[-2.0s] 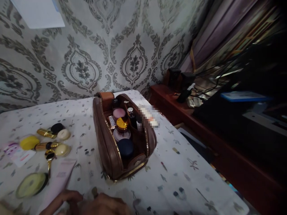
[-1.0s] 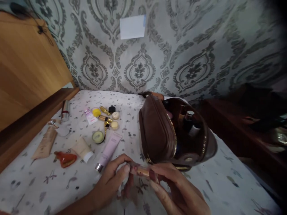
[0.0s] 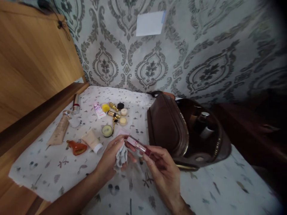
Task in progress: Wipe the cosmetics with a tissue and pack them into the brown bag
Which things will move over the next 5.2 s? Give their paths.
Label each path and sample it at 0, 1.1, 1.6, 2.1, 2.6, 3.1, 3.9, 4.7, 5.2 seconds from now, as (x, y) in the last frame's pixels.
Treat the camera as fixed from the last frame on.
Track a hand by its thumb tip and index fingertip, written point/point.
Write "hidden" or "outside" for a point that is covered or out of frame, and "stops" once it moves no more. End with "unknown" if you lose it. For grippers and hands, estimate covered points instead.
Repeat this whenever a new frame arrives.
white tissue: (121, 156) (126, 154) (128, 154) (130, 154) (133, 155) (129, 151) (82, 105) hidden hidden
pink lip gloss tube: (139, 146) (132, 142) stops
small gold trinket with chain: (115, 120) (115, 120) (118, 117) (122, 113) (148, 155) (152, 159) (136, 151) (137, 150) (139, 148)
left hand: (127, 137)/(130, 138) (134, 148)/(136, 153) (119, 117)/(118, 117) (127, 114)/(124, 112) (146, 161)/(146, 148) (138, 151)/(141, 145) (90, 103)/(93, 103) (96, 152)/(104, 145) (94, 152)/(102, 142)
right hand: (145, 154)/(145, 149) (135, 154)/(128, 150) (136, 157)/(131, 153) (139, 156)/(135, 152) (155, 166)/(154, 150) (150, 162)/(149, 151) (136, 152)/(132, 147) (135, 154)/(131, 140) (134, 152)/(131, 140)

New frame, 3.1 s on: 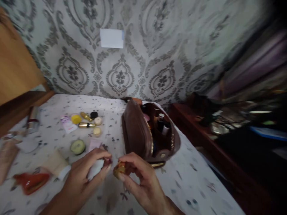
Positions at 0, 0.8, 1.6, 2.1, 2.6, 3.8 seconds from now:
white tissue: (95, 169) (30, 124) hidden hidden hidden (69, 170)
small gold trinket with chain: (120, 170) (109, 163) (110, 161) (112, 159) stops
orange bottle with silver cap: (31, 182) (31, 182) (31, 182) (31, 182) (33, 181) (93, 170)
left hand: (106, 165)/(109, 157) (45, 118)/(50, 118) (58, 181)/(70, 168) (53, 183)/(67, 164) (27, 193)/(44, 174) (86, 156)/(95, 149)
right hand: (119, 174)/(117, 162) (109, 164)/(105, 159) (109, 166)/(104, 152) (108, 165)/(105, 151) (109, 167)/(104, 153) (101, 180)/(97, 179)

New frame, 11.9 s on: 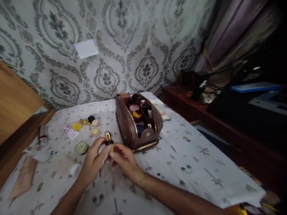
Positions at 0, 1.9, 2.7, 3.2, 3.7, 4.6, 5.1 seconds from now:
white tissue: (103, 153) (95, 156) (100, 158) (102, 159) (101, 156) (99, 151) (100, 152)
gold and black cosmetic bottle: (109, 139) (103, 154) (102, 151) (110, 156) (110, 157) (111, 153) (112, 152)
left hand: (108, 144)/(110, 142) (91, 141)/(99, 139) (98, 158)/(96, 149) (101, 147)/(104, 146) (101, 144)/(104, 142) (106, 146)/(101, 138) (102, 147)/(101, 140)
right hand: (109, 154)/(106, 152) (103, 166)/(105, 159) (104, 165)/(104, 162) (110, 156)/(107, 147) (111, 155)/(112, 152) (111, 155)/(107, 146) (113, 153)/(110, 148)

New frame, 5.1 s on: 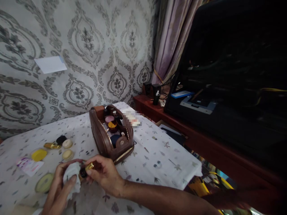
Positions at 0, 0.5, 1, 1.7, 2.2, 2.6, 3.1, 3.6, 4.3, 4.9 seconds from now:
white tissue: (73, 177) (78, 174) (76, 173) (77, 174) (76, 176) (71, 176) (69, 175) (66, 172) (73, 174) (72, 179)
gold and black cosmetic bottle: (85, 171) (88, 167) (87, 169) (87, 167) (87, 168) (83, 171) (84, 169) (84, 164) (83, 171) (85, 172)
left hand: (75, 169)/(74, 161) (82, 178)/(81, 164) (80, 175)/(79, 163) (81, 177)/(82, 163) (80, 179)/(84, 163) (75, 174)/(78, 161) (73, 174)/(74, 159) (73, 170)/(75, 157) (78, 176)/(83, 160) (77, 181)/(82, 164)
right hand: (86, 171)/(85, 167) (85, 171)/(89, 167) (86, 172)/(83, 166) (86, 168)/(85, 164) (88, 165)/(90, 166) (85, 170)/(85, 167) (86, 169)/(86, 164) (85, 166)/(87, 161) (81, 174)/(83, 170) (84, 172)/(85, 166)

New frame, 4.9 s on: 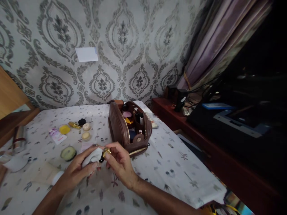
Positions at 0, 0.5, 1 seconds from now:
white tissue: (92, 157) (90, 153) (90, 150)
gold and black cosmetic bottle: (104, 155) (104, 152) (110, 144)
left hand: (97, 160)/(100, 148) (94, 154)/(97, 143) (94, 149)/(96, 141)
right hand: (105, 155)/(105, 150) (108, 150)/(109, 150) (117, 148)/(116, 141)

